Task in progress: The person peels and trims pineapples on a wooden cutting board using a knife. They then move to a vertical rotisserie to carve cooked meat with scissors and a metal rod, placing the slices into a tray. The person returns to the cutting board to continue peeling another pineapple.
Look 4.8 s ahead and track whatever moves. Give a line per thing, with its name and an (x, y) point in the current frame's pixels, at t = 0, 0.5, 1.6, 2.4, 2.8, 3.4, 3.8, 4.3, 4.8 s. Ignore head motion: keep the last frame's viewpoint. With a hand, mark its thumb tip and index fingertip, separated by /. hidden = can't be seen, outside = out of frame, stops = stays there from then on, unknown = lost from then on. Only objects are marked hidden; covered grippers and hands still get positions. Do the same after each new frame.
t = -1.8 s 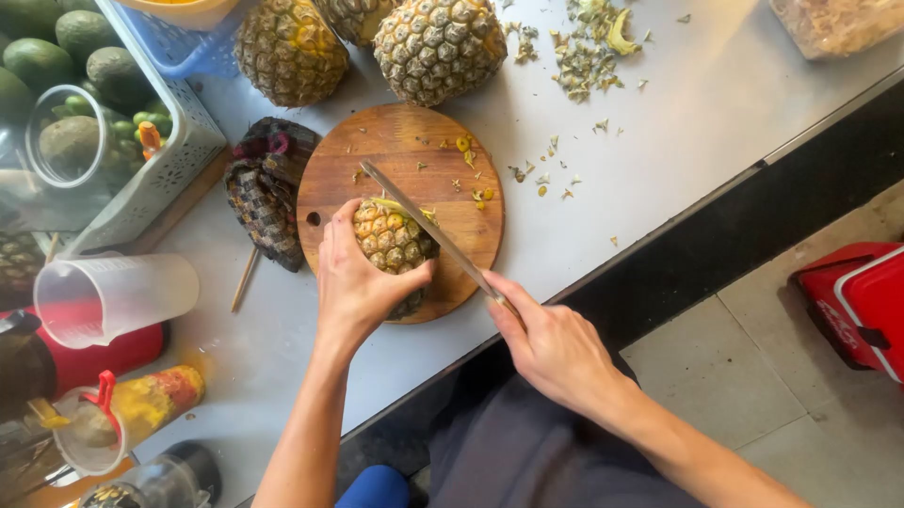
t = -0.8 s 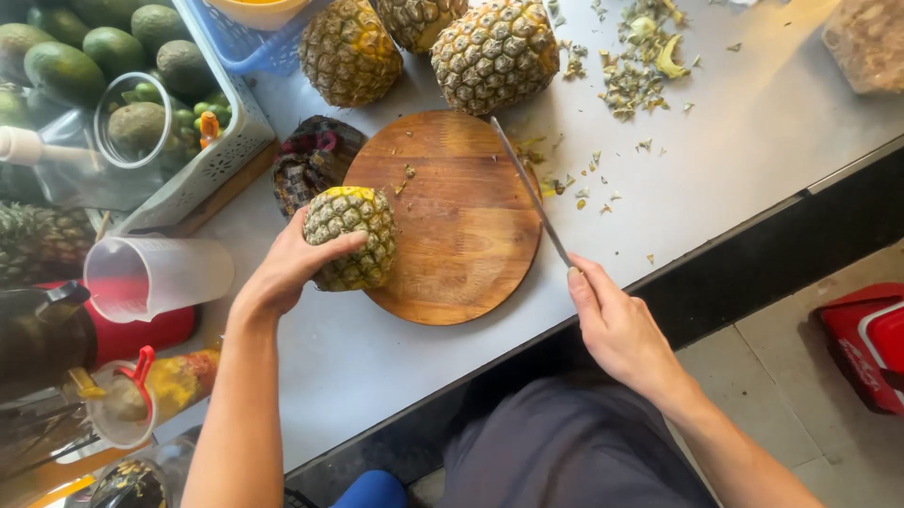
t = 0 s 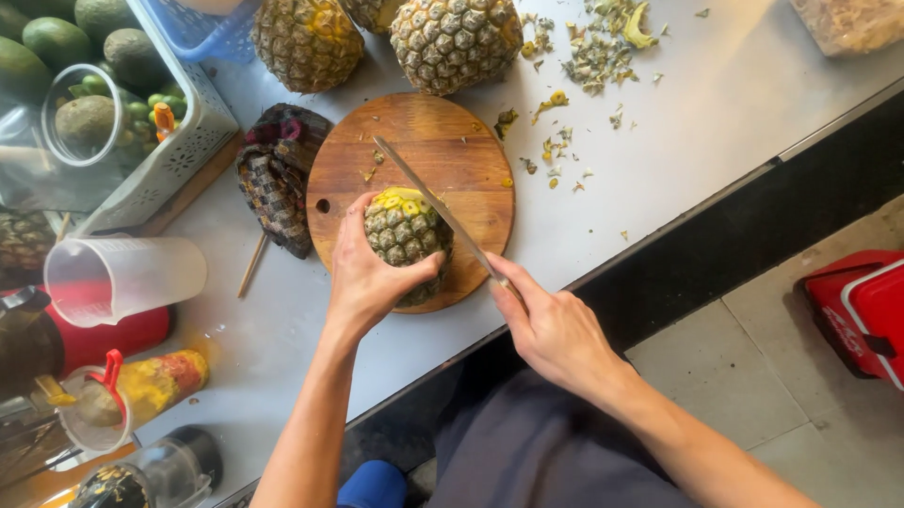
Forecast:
partly peeled pineapple: (407, 241) (398, 247) (347, 235) (412, 240) (408, 245) (389, 249) (343, 232) (406, 249) (397, 250)
long knife with wooden handle: (463, 234) (446, 219) (469, 240) (465, 242) (449, 225) (460, 248) (504, 213) (473, 260) (446, 233)
left hand: (435, 258)/(376, 195) (419, 265)/(377, 196) (332, 233)/(311, 188) (453, 260)/(378, 193) (441, 262)/(370, 196) (395, 259)/(364, 204) (304, 219)/(314, 204) (427, 264)/(374, 200) (441, 257)/(367, 200)
right hand: (499, 290)/(490, 256) (482, 271)/(474, 243) (506, 277)/(492, 267) (505, 300)/(493, 267) (487, 279)/(476, 253) (506, 308)/(490, 281) (535, 262)/(526, 248) (515, 317)/(503, 279) (494, 294)/(477, 261)

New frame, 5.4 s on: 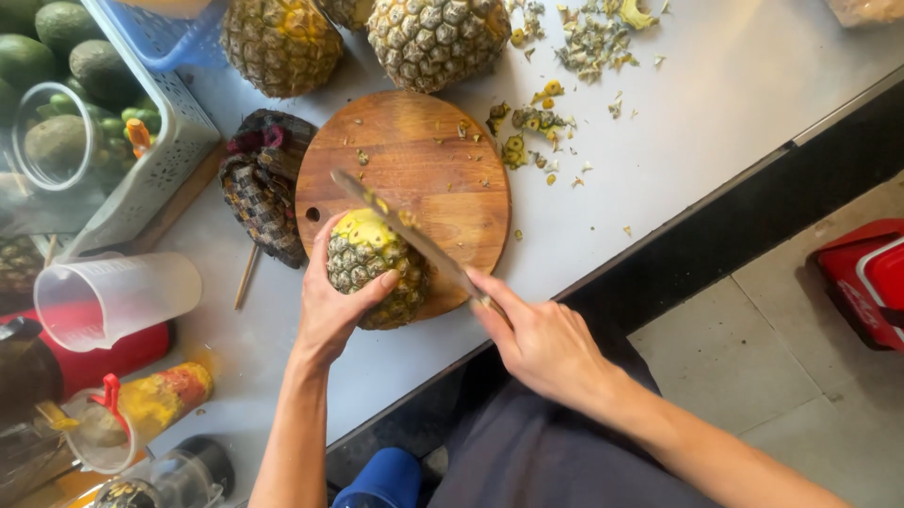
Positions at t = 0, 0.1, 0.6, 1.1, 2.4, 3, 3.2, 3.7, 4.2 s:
partly peeled pineapple: (376, 268) (383, 273) (368, 270) (368, 269) (218, 349) (211, 397) stops
long knife with wooden handle: (436, 257) (420, 226) (435, 276) (404, 237) (420, 279) (584, 145) (584, 127) (601, 140) (601, 140)
dark checkered cloth: (263, 185) (263, 185) (263, 185) (263, 185) (263, 185) (263, 185) (273, 179) (352, 160) (420, 228)
left hand: (398, 278)/(342, 215) (410, 297)/(352, 215) (376, 283)/(342, 220) (379, 284)/(335, 214) (257, 342)/(148, 362) (261, 207)/(213, 210) (251, 185)/(256, 196) (323, 178)/(320, 122) (337, 234)/(326, 213)
right hand: (485, 310)/(468, 276) (461, 272)/(446, 248) (483, 334)/(472, 289) (451, 291)/(436, 262) (472, 314)/(460, 299) (629, 202)/(637, 156) (624, 171)/(632, 121) (319, 235)/(332, 93) (423, 252)/(410, 199)

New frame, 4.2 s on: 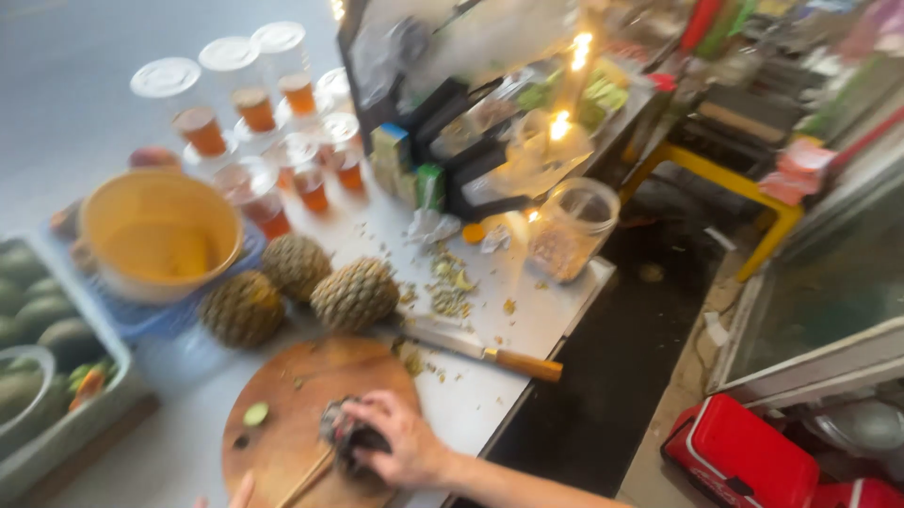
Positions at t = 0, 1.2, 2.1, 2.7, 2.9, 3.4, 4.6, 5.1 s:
long knife with wooden handle: (473, 349) (473, 349) (473, 349) (473, 349) (473, 349) (473, 349) (472, 345) (512, 323)
round wooden cutting board: (322, 435) (322, 435) (322, 435) (350, 426) (334, 436) (334, 432) (310, 464) (315, 459)
dark checkered cloth: (356, 435) (383, 423) (386, 421) (354, 479) (367, 425) (243, 473) (528, 276) (528, 276)
thin wooden stick: (307, 481) outside outside stops
left hand: (267, 472)/(249, 463) outside (160, 444)/(153, 443) (280, 468)/(271, 459) (282, 487)/(270, 471) (286, 481)/(271, 464) outside outside
right hand: (359, 457)/(348, 409) (375, 421)/(374, 405) (372, 417)/(376, 378) outside/(326, 472) (377, 447)/(347, 429) (261, 504)/(214, 490) (488, 372)/(494, 339) (530, 356)/(542, 339)

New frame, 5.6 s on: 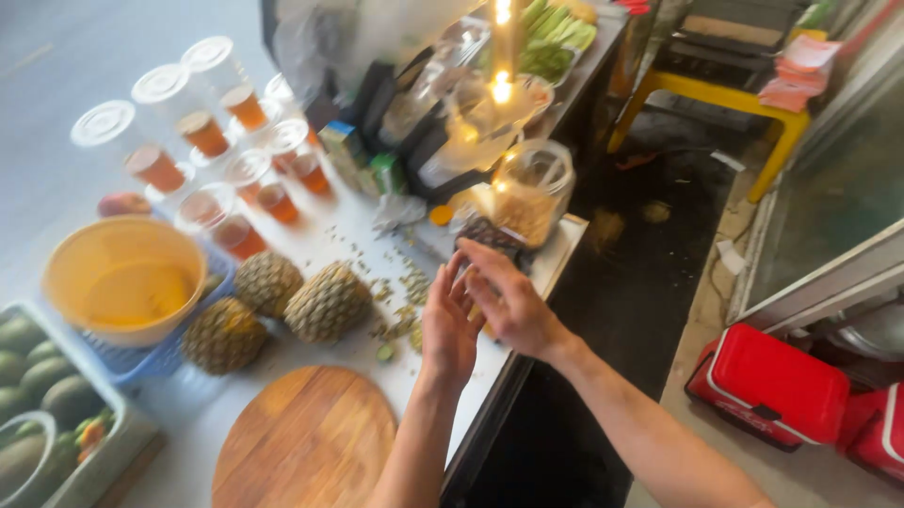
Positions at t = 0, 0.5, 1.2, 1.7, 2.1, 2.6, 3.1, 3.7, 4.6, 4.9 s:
red-handled scissors: hidden (616, 6) (616, 6) (616, 6) (616, 6) (619, 1) outside outside outside outside
metal tongs: hidden hidden (590, 18) (590, 18) (590, 18) (590, 18) outside outside outside outside
left hand: (444, 267)/(461, 252) (809, 102)/(798, 91) outside outside outside (604, 0)/(583, 22) outside outside outside outside
right hand: (471, 281)/(460, 249) (768, 140)/(755, 137) outside outside outside outside outside outside outside outside

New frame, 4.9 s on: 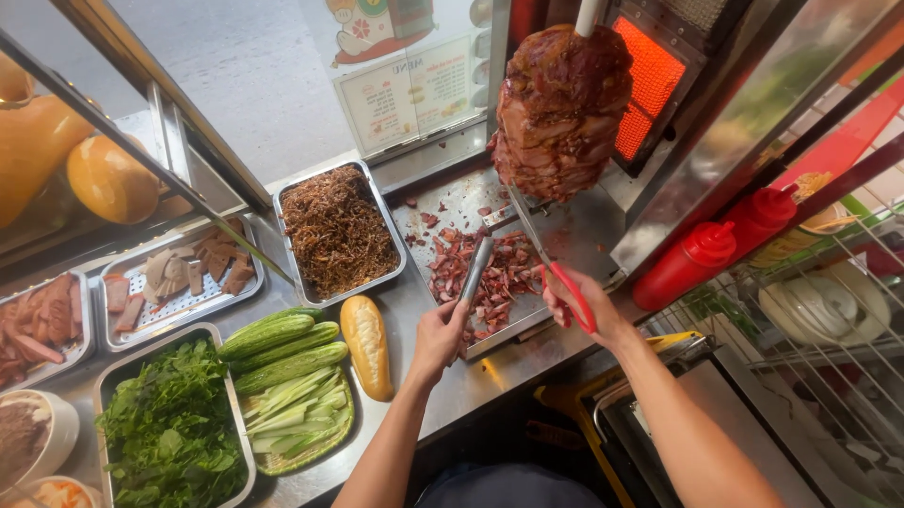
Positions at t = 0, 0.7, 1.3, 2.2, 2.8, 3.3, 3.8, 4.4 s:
red-handled scissors: (551, 268) (614, 262) (606, 218) (589, 215) (554, 287) (567, 267) (564, 228) (571, 266)
metal tongs: (472, 285) (533, 219) (512, 224) (502, 247) (473, 298) (516, 232) (527, 236) (502, 222)
left hand: (466, 302)/(474, 302) (524, 247)/(530, 240) (504, 246)/(510, 239) (490, 268)/(500, 264) (470, 315)/(475, 335) (520, 259)/(514, 242) (522, 261)/(522, 246) (499, 244)/(494, 232)
right hand: (543, 273)/(545, 285) (611, 261)/(610, 284) (600, 220)/(614, 244) (581, 215)/(592, 242) (550, 297)/(548, 294) (550, 265)/(552, 272) (543, 221)/(550, 230) (548, 267)/(552, 276)

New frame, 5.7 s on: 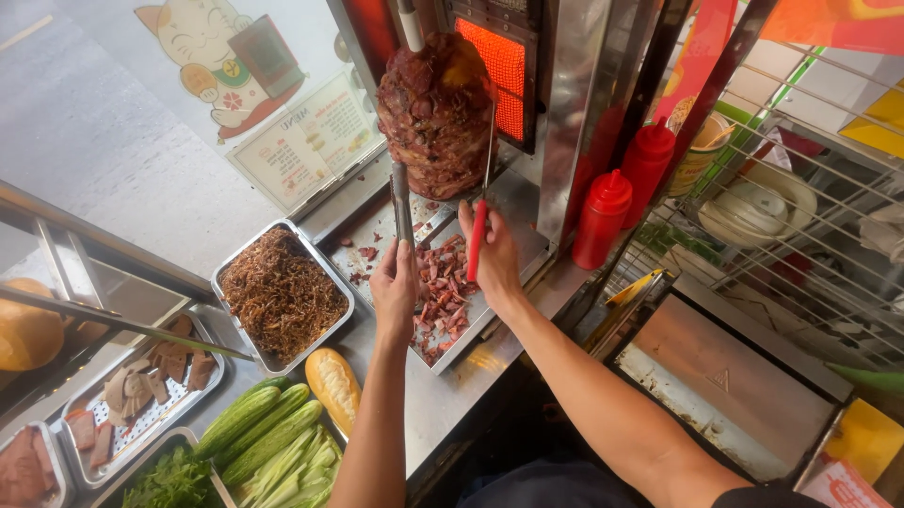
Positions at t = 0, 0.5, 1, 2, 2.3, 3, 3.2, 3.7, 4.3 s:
red-handled scissors: (483, 205) (480, 182) (484, 197) (486, 203) (494, 218) (489, 191) (492, 228) stops
left hand: (408, 243)/(403, 236) (410, 245)/(405, 239) (411, 231)/(408, 227) stops
right hand: (461, 208)/(472, 215) (457, 181)/(462, 193) (465, 196)/(471, 212) (460, 207)/(466, 218) (475, 219)/(470, 238) (465, 193)/(473, 208) (464, 235)/(472, 244) (471, 215)/(471, 236) (467, 226)/(474, 239)

